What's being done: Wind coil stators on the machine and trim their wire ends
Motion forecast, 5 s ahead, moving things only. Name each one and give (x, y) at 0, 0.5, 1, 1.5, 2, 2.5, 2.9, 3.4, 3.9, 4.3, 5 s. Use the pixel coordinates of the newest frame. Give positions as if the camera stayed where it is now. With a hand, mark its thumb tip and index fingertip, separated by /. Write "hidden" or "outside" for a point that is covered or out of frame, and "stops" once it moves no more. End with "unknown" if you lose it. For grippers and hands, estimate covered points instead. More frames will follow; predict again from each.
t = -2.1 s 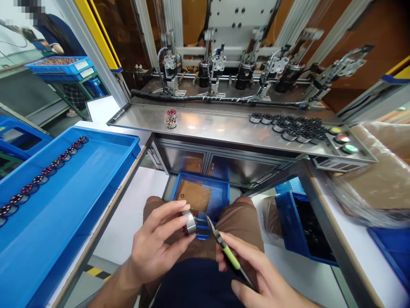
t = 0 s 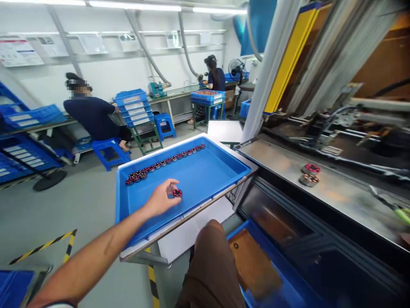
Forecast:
green-and-black cutting pliers: hidden hidden (384, 211) (392, 212) (401, 215) stops
red-wound stator: (177, 193) (148, 173) hidden hidden hidden hidden hidden hidden hidden hidden hidden
copper-wound stator: (309, 180) (309, 180) (309, 180) (304, 174) (306, 202) outside outside outside outside outside outside
left hand: (185, 204)/(182, 188) (152, 174)/(149, 170) (171, 164)/(164, 154) (313, 171)/(308, 164) (320, 212)/(308, 180) outside outside outside outside outside outside

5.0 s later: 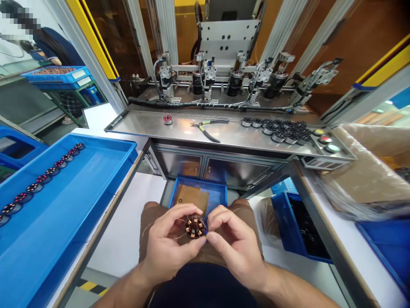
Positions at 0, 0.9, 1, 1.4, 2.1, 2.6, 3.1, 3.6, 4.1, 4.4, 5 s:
copper-wound stator: (195, 228) (193, 235) (189, 232) (190, 233) (195, 238) (196, 235) (202, 239) (205, 232) (204, 223) (205, 218) (209, 230)
left hand: (203, 237)/(198, 211) (196, 242)/(193, 220) (196, 240)/(190, 217) (199, 243)/(195, 217) (201, 254)/(202, 225) (202, 249)/(201, 220) (212, 256)/(213, 234) (216, 251)/(204, 219) (213, 251)/(210, 221) (196, 234)/(211, 209) (206, 253)/(208, 216)
right hand: (208, 236)/(214, 234) (213, 224)/(211, 225) (209, 238)/(208, 227) (209, 237)/(210, 240) (215, 242)/(210, 238) (219, 252)/(214, 241) (212, 265)/(207, 256) (225, 237)/(220, 236) (222, 225)/(217, 231) (222, 221)/(219, 228) (228, 230)/(224, 234)

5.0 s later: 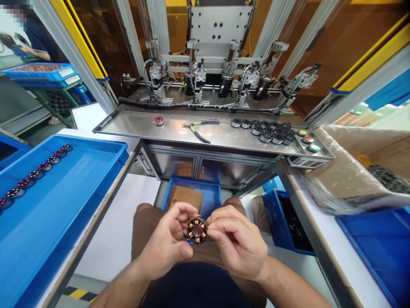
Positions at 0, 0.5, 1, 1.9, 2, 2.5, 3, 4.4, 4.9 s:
copper-wound stator: (197, 230) (196, 227) (192, 228) (198, 231) (200, 230) (200, 225) (201, 227) (203, 227) (194, 215)
left hand: (190, 253)/(196, 217) (200, 248)/(190, 221) (194, 245)/(183, 217) (195, 237)/(202, 230) (195, 236)/(201, 230) (196, 245)/(194, 221) (194, 234)/(204, 227) (200, 252)/(193, 213) (195, 236)/(192, 211)
right hand: (212, 230)/(209, 234) (208, 218)/(208, 233) (200, 215)/(201, 230) (216, 246)/(213, 228) (218, 255)/(226, 208) (216, 231)/(211, 233) (220, 232)/(215, 236) (222, 223)/(219, 230) (206, 232)/(207, 245)

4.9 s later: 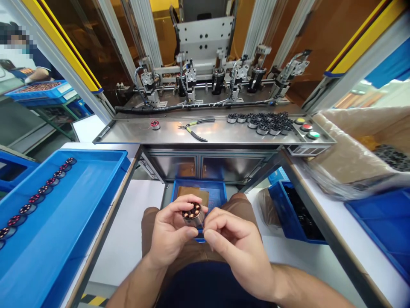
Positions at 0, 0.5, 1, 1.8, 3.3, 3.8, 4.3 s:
green-and-black cutting pliers: (193, 128) (193, 128) (193, 128) (193, 128) (188, 130) (199, 123) (215, 232)
copper-wound stator: (193, 214) (200, 224) (198, 220) (198, 228) (152, 218) (152, 219) (171, 209)
left hand: (196, 235)/(191, 210) (203, 251)/(193, 205) (205, 237)/(202, 206) (192, 237)/(206, 220) (150, 228)/(150, 209) (147, 218)/(148, 212) (174, 218)/(171, 199)
right hand: (206, 229)/(209, 242) (215, 229)/(195, 233) (212, 244)/(209, 220) (210, 231)/(213, 236) (189, 138)/(189, 124) (198, 125)/(197, 129) (216, 267)/(206, 228)

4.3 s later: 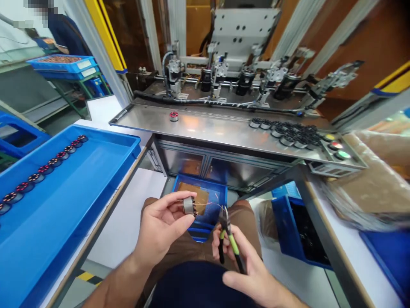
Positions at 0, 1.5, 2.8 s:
green-and-black cutting pliers: (228, 238) (216, 247) (235, 257)
copper-wound stator: (190, 206) (194, 223) (195, 222)
left hand: (192, 216)/(191, 196) (192, 230)/(196, 220) (189, 231)/(196, 221)
right hand: (226, 275)/(218, 232) (221, 261)/(208, 229) (247, 286)/(223, 237)

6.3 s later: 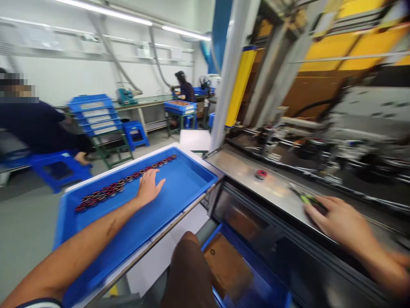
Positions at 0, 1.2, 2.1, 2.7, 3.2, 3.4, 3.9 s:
green-and-black cutting pliers: (307, 201) (322, 207) stops
red-wound stator: (261, 175) (288, 276) outside outside outside outside outside
left hand: (164, 180)/(161, 172) (291, 294)/(297, 260) outside outside outside outside outside
right hand: (306, 202)/(308, 204) (342, 239)/(322, 222) outside outside outside outside outside

